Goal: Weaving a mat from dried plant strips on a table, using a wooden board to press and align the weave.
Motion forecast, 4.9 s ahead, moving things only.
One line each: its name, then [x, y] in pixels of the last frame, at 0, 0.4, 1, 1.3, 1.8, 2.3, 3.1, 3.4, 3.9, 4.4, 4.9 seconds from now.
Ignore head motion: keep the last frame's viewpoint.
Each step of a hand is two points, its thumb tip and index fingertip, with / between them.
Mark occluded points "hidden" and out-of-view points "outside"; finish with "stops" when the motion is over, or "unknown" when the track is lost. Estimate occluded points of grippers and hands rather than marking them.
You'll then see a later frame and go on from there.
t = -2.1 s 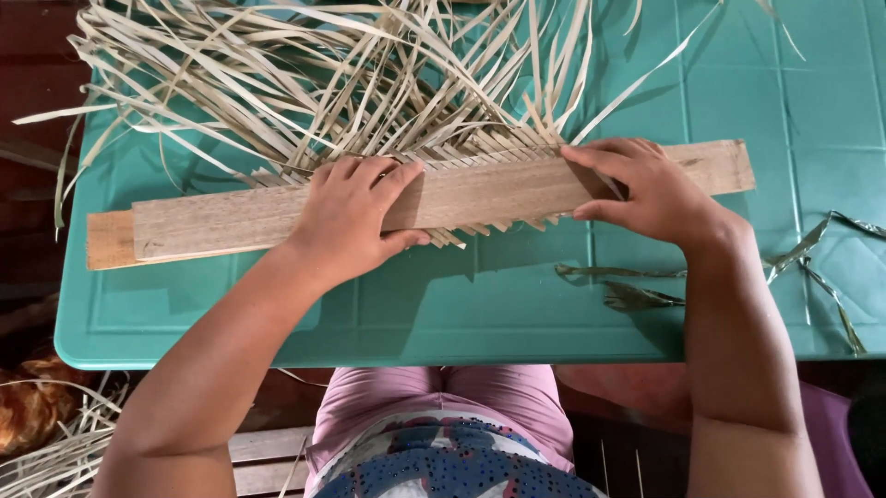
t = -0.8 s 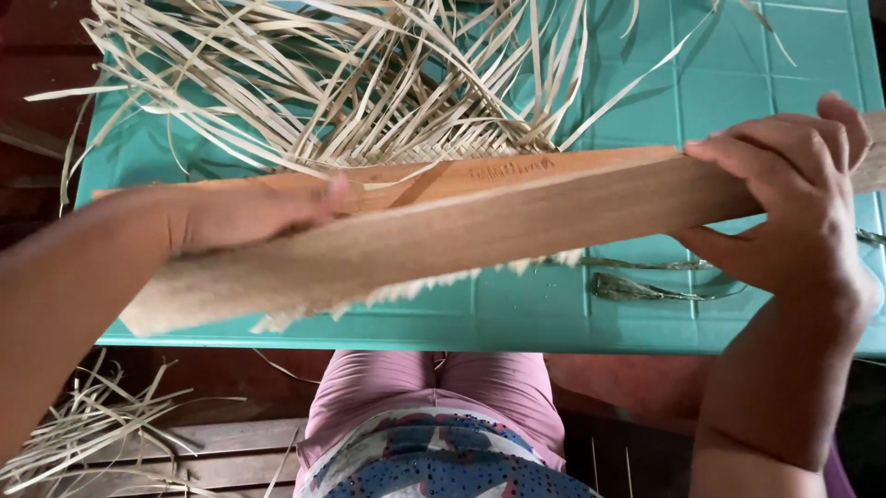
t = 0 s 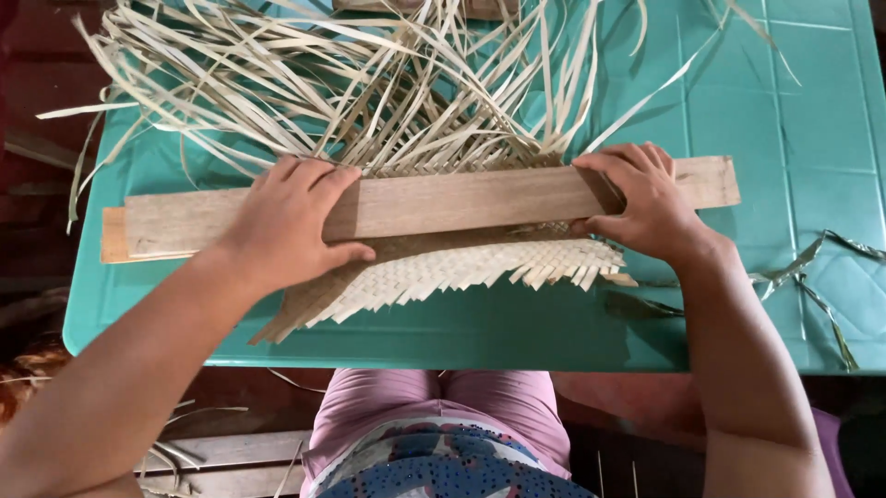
pale wooden board: [436, 203] [433, 202] [440, 411] [513, 424] [534, 280] [481, 235] [244, 236] hidden hidden hidden hidden
orange-brown wooden board: [113, 235] [113, 235] [113, 235] [113, 235] [113, 235] [113, 235] [405, 189] [412, 194] [412, 189] [422, 186] [429, 183]
woven mat with loose strips: [443, 252] [440, 248] [449, 237] [470, 212] [458, 189] [457, 209] [445, 231] [463, 234] [447, 223] stops
left hand: [371, 253]/[358, 171] [412, 352]/[416, 283] [376, 256]/[363, 275] [376, 225]/[370, 204] [370, 179]/[351, 163] [377, 203]/[375, 197] [361, 300]/[386, 266] [391, 338]/[417, 281] [206, 240]/[158, 165] [233, 236]/[196, 164] [244, 235]/[210, 162]
right hand: [578, 229]/[575, 163] [589, 233]/[598, 162] [721, 334]/[713, 242] [705, 363]/[681, 284] [676, 299]/[663, 232] [606, 259]/[662, 199] [623, 223]/[633, 158] [643, 217]/[653, 152] [648, 214]/[657, 144] [667, 209]/[675, 143] [659, 211]/[673, 147]

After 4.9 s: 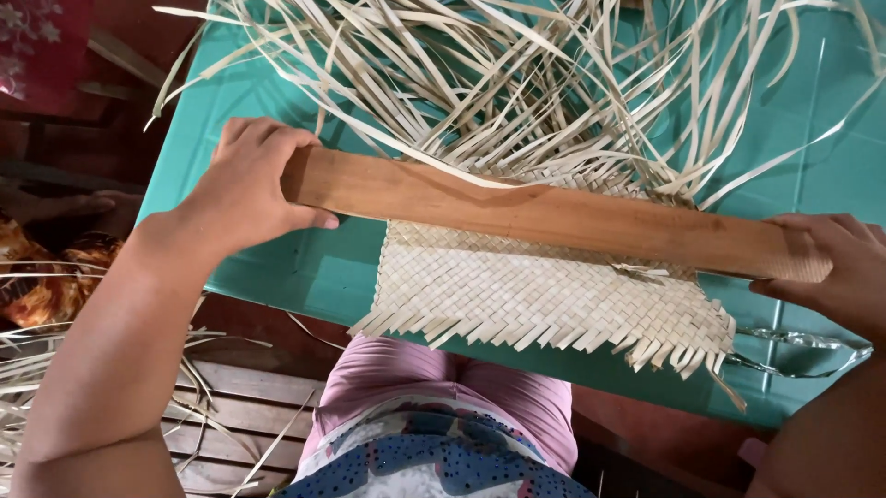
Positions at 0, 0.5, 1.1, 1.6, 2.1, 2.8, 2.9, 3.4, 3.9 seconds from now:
orange-brown wooden board: [540, 213] [544, 212] [542, 216] [542, 216] [542, 216] [542, 216] [542, 216] [542, 216] [508, 207]
woven mat with loose strips: [533, 255] [533, 255] [533, 255] [534, 260] [529, 257] [532, 262] [530, 261] [537, 265] [516, 283]
left hand: [334, 229]/[315, 147] [340, 222]/[325, 149] [335, 262]/[380, 212] [456, 202]/[482, 153] outside [375, 262]/[418, 249] [376, 260]/[421, 249] [351, 239]/[400, 221] [382, 233]/[388, 165]
right hand: [753, 285]/[776, 222] [752, 283]/[768, 219] [739, 336]/[741, 270] [750, 320]/[701, 291] [720, 280]/[707, 261] [720, 299]/[712, 285] [721, 297]/[711, 284] [707, 289]/[706, 274] [735, 247]/[738, 191]

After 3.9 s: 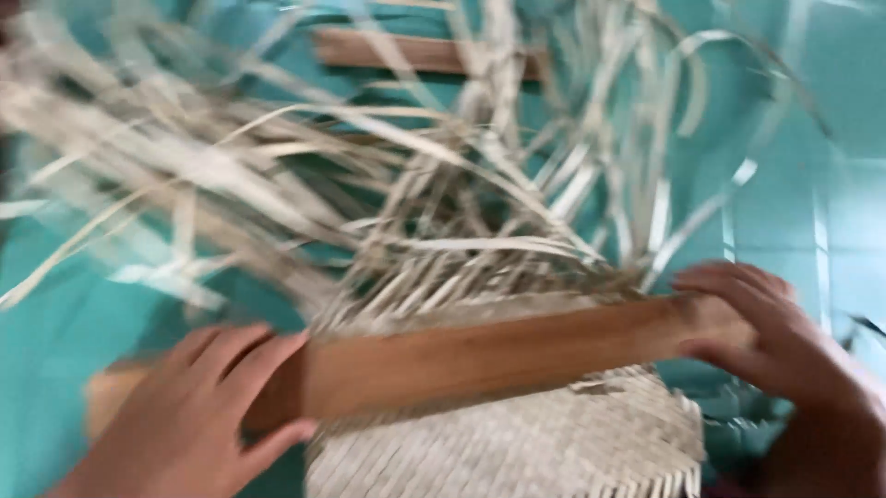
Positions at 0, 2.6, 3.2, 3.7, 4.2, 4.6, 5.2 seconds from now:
orange-brown wooden board: [450, 364] [487, 358] [483, 373] [490, 423] [488, 464] [475, 427] [479, 399]
woven mat with loose strips: [478, 415] [515, 407] [473, 423] [460, 365] [470, 343] [480, 340] [482, 333]
right hand: [695, 351]/[687, 285] [685, 365]/[684, 372] [699, 387]/[679, 392] outside [507, 491]/[510, 431] [522, 479]/[514, 399] [567, 437]/[541, 356]

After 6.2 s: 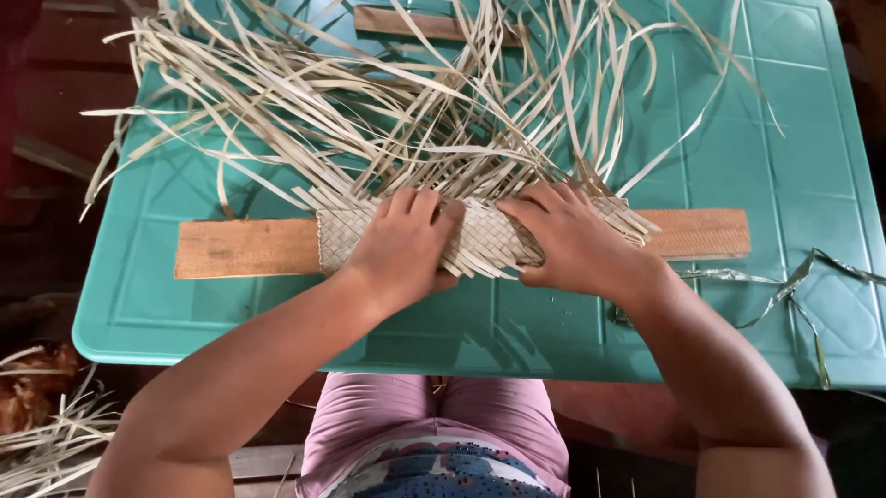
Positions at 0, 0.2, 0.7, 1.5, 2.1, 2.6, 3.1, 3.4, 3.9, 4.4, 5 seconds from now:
orange-brown wooden board: [465, 239] [464, 239] [480, 234] [550, 231] [496, 231] [486, 236] [443, 233] [461, 225] [484, 233] [489, 242] [471, 251]
woven mat with loose strips: [478, 232] [476, 231] [495, 221] [587, 248] [513, 293] [488, 281] [454, 287] [476, 280] [485, 264] [518, 275] [518, 275]
left hand: [447, 281]/[456, 207] [447, 281]/[452, 206] [454, 271]/[460, 206] [520, 244]/[512, 252] [571, 257]/[603, 232] [430, 258]/[443, 222] [321, 285]/[308, 208] [320, 282]/[316, 212] [315, 292]/[309, 225] [300, 294]/[295, 226] [212, 307]/[206, 229]
right hand: [525, 274]/[503, 206] [527, 271]/[506, 207] [637, 226]/[627, 196] [701, 198]/[654, 194] [623, 266]/[626, 209] [650, 273]/[644, 215] [630, 273]/[621, 210] [633, 272]/[622, 213] [633, 257]/[619, 198] [665, 266]/[659, 193] [749, 256]/[756, 193]

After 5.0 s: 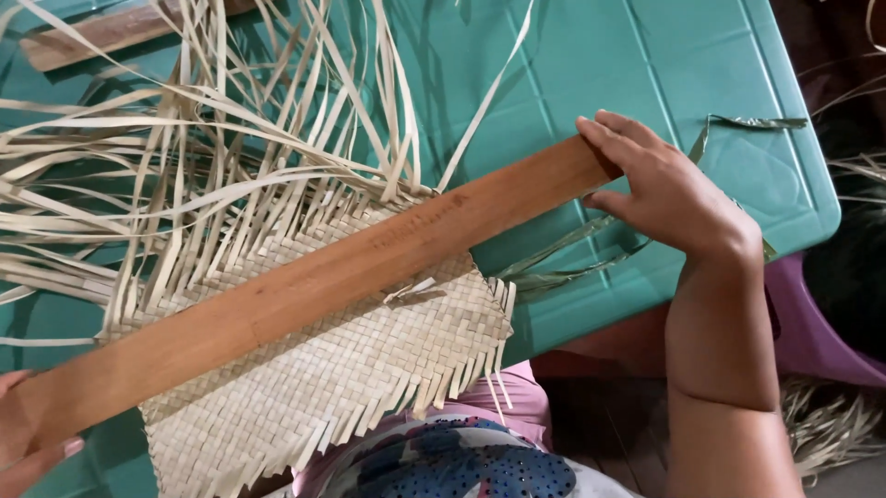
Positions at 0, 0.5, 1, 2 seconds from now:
orange-brown wooden board: [305, 293] [319, 328] stops
green plastic string: [609, 242] [609, 242] [699, 216] [484, 27]
left hand: [86, 439]/[32, 367] [148, 422]/[165, 350] [571, 273]/[578, 282] [519, 224]/[506, 225]
right hand: [594, 201]/[582, 118] [617, 285]/[591, 283] [659, 274]/[656, 241] [661, 122]/[667, 112]

